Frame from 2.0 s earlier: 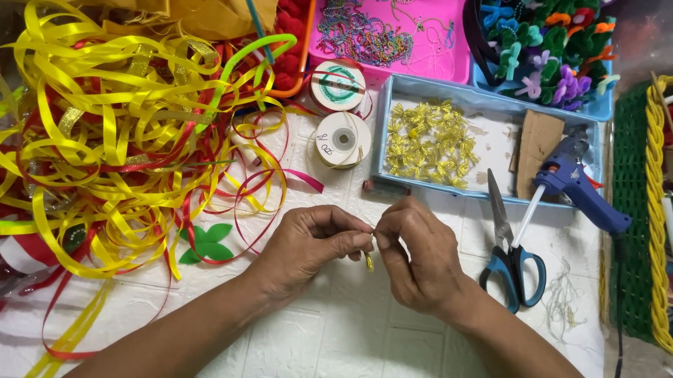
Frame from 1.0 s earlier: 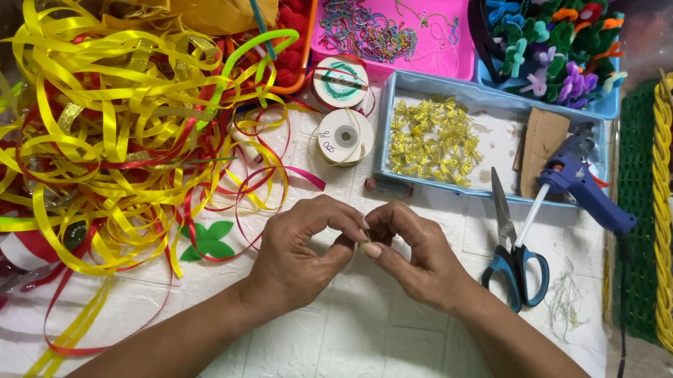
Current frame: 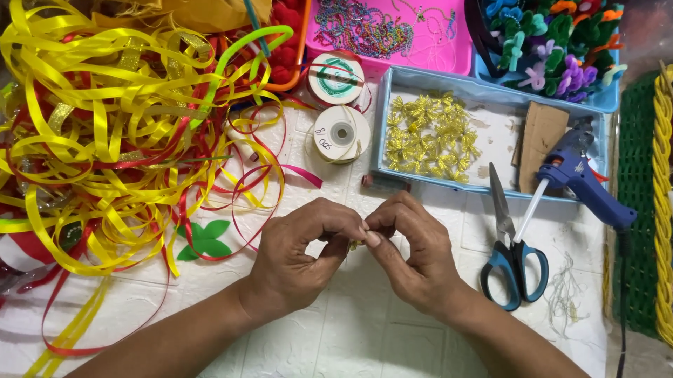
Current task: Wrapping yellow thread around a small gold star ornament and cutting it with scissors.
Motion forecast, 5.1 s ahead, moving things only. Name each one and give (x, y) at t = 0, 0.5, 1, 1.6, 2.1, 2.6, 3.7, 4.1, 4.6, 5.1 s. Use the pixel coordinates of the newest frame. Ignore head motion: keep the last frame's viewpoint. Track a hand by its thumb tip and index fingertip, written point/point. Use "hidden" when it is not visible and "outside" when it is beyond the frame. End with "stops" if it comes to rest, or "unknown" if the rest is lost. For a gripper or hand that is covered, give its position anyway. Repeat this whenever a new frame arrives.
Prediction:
small gold ribbon ornament: (354, 244) (359, 244) (361, 244) (359, 240) (357, 234) (361, 242) (364, 232) (372, 239) (371, 221) (371, 230)
thin pale yellow thread: hidden hidden hidden (351, 242) (344, 241) hidden (338, 226) (345, 236) (353, 229) (372, 222)
left hand: (348, 235)/(365, 236) (349, 233)/(364, 236) (350, 235)/(367, 234) (351, 231)/(361, 227) (349, 229)/(355, 221) (354, 232)/(370, 224) (355, 222)/(361, 219) (364, 229)/(371, 227) (356, 220)/(363, 214) (358, 226)/(367, 215)
right hand: (368, 233)/(366, 231) (378, 226)/(378, 235) (374, 235)/(373, 245) (370, 234)/(360, 233) (390, 211)/(387, 211) (375, 228)/(371, 239) (392, 223)/(390, 233) (387, 219)/(388, 231) (392, 199)/(389, 210) (377, 223)/(373, 232)

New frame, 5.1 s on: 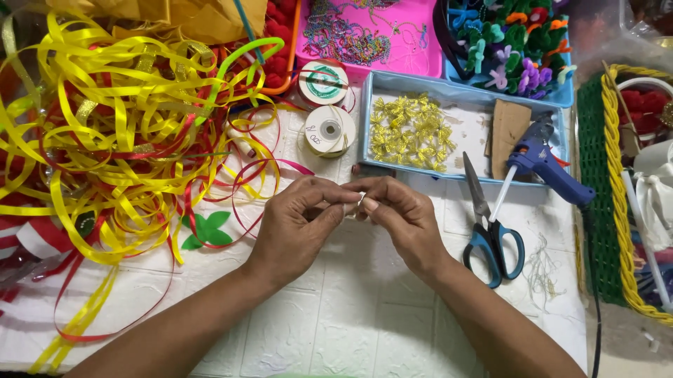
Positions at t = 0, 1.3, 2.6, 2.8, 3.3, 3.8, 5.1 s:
small gold ribbon ornament: (359, 209) (396, 237) (371, 223) (369, 223) (366, 217) (360, 197) (361, 202)
blue and black scissors: (485, 219) (485, 219) (485, 219) (482, 220) (477, 235) (428, 293) (399, 275)
thin pale yellow thread: (359, 202) (392, 204) hidden hidden (375, 223) hidden hidden
left hand: (347, 206)/(355, 196) (398, 224)/(409, 245) (377, 224)/(375, 219) (373, 223)/(371, 215) (367, 212)/(370, 207) (359, 194)/(363, 190) (358, 199)/(357, 194)
right hand: (363, 201)/(360, 211) (409, 226)/(396, 233) (501, 264)/(509, 244) (485, 264)/(502, 239) (487, 281)/(504, 259) (447, 329)/(414, 329) (416, 312)/(395, 321)

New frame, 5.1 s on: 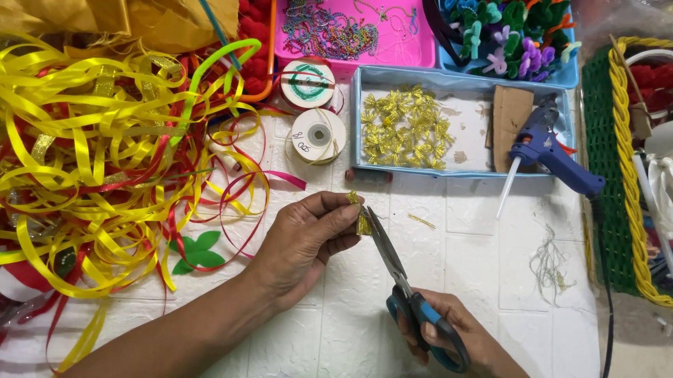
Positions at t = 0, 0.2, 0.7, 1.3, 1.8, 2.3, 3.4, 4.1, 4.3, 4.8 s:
small gold ribbon ornament: (359, 213) (359, 213) (357, 212) (351, 203) (328, 207) (331, 217) (377, 200) (364, 209) (361, 212) (328, 222)
blue and black scissors: (404, 286) (402, 284) (398, 284) (428, 290) (476, 224) (491, 209) stops
left hand: (355, 211)/(354, 204) (355, 210)/(355, 203) (352, 210)/(352, 203) (348, 199)/(348, 196) (326, 205)/(328, 199) (329, 216)/(329, 210) (379, 200)/(377, 191) (362, 204)/(360, 199) (360, 206)/(357, 202) (329, 222)/(329, 204)
right hand: (424, 326)/(403, 331) (416, 325)/(404, 330) (407, 322)/(403, 329) (439, 324)/(412, 327) (471, 264)/(485, 268) (407, 243)/(419, 206) (436, 255)/(437, 266) (496, 254)/(508, 225) (433, 230)/(446, 225) (420, 201)/(423, 210)

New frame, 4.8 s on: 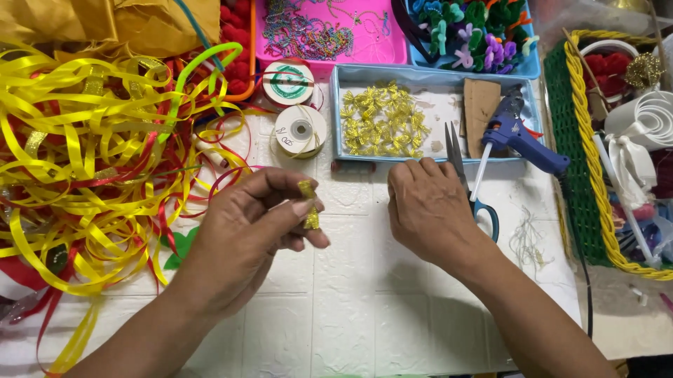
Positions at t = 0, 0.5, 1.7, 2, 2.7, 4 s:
small gold ribbon ornament: (309, 205) (331, 198) (383, 115) (387, 118) (381, 141) (376, 163)
left hand: (310, 204)/(309, 188) (335, 204)/(336, 197) (384, 123)/(384, 99) (377, 126)/(380, 116) (381, 133)/(380, 140) (380, 176)/(351, 188)
right hand: (399, 188)/(403, 196) (389, 196)/(396, 196) (380, 138)/(404, 142) (391, 134)/(397, 145) (390, 144)/(396, 156) (388, 156)/(383, 154)

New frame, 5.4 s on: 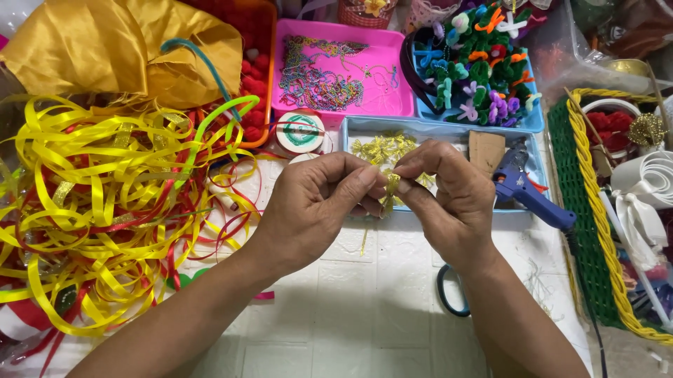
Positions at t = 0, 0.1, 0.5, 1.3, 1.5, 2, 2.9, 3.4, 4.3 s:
left hand: (372, 173)/(385, 183) (381, 181)/(385, 187) (387, 195)/(379, 188) (380, 186)/(387, 177) (376, 179)/(373, 174) (378, 185)/(389, 168) (373, 183)/(375, 184) (371, 182)/(374, 186) (384, 185)/(386, 185)
right hand: (396, 178)/(405, 179) (399, 176)/(407, 177) (398, 180)/(403, 180) (403, 178)/(405, 174) (401, 176)/(406, 174) (398, 174)/(396, 183) stops

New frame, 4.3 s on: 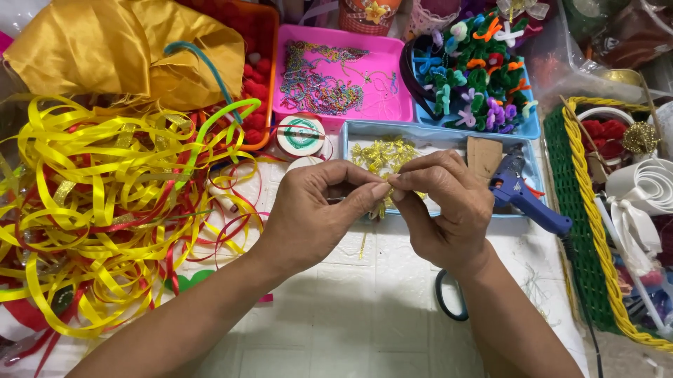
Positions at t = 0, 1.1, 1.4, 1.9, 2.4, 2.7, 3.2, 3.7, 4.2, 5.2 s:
small gold ribbon ornament: (387, 190) (392, 188) (393, 187) (386, 191) (382, 187) (377, 184) (381, 186) (382, 191) (383, 192) (380, 177)
left hand: (385, 189)/(386, 189) (384, 200)/(382, 187) (378, 181)/(389, 184) (380, 189)/(384, 181) (372, 182)/(375, 181) (367, 175)/(368, 177) (371, 182)/(374, 183) (386, 200)/(379, 193) (377, 194)/(374, 194) (373, 183)/(366, 181)
right hand: (394, 181)/(394, 184) (401, 187)/(408, 172) (402, 183)/(399, 177) (394, 183)/(392, 183) (395, 181)/(394, 182) (387, 191)/(387, 176) (387, 182)/(396, 185) (388, 185)/(389, 191) (385, 183)/(390, 188) (386, 177)/(389, 178)

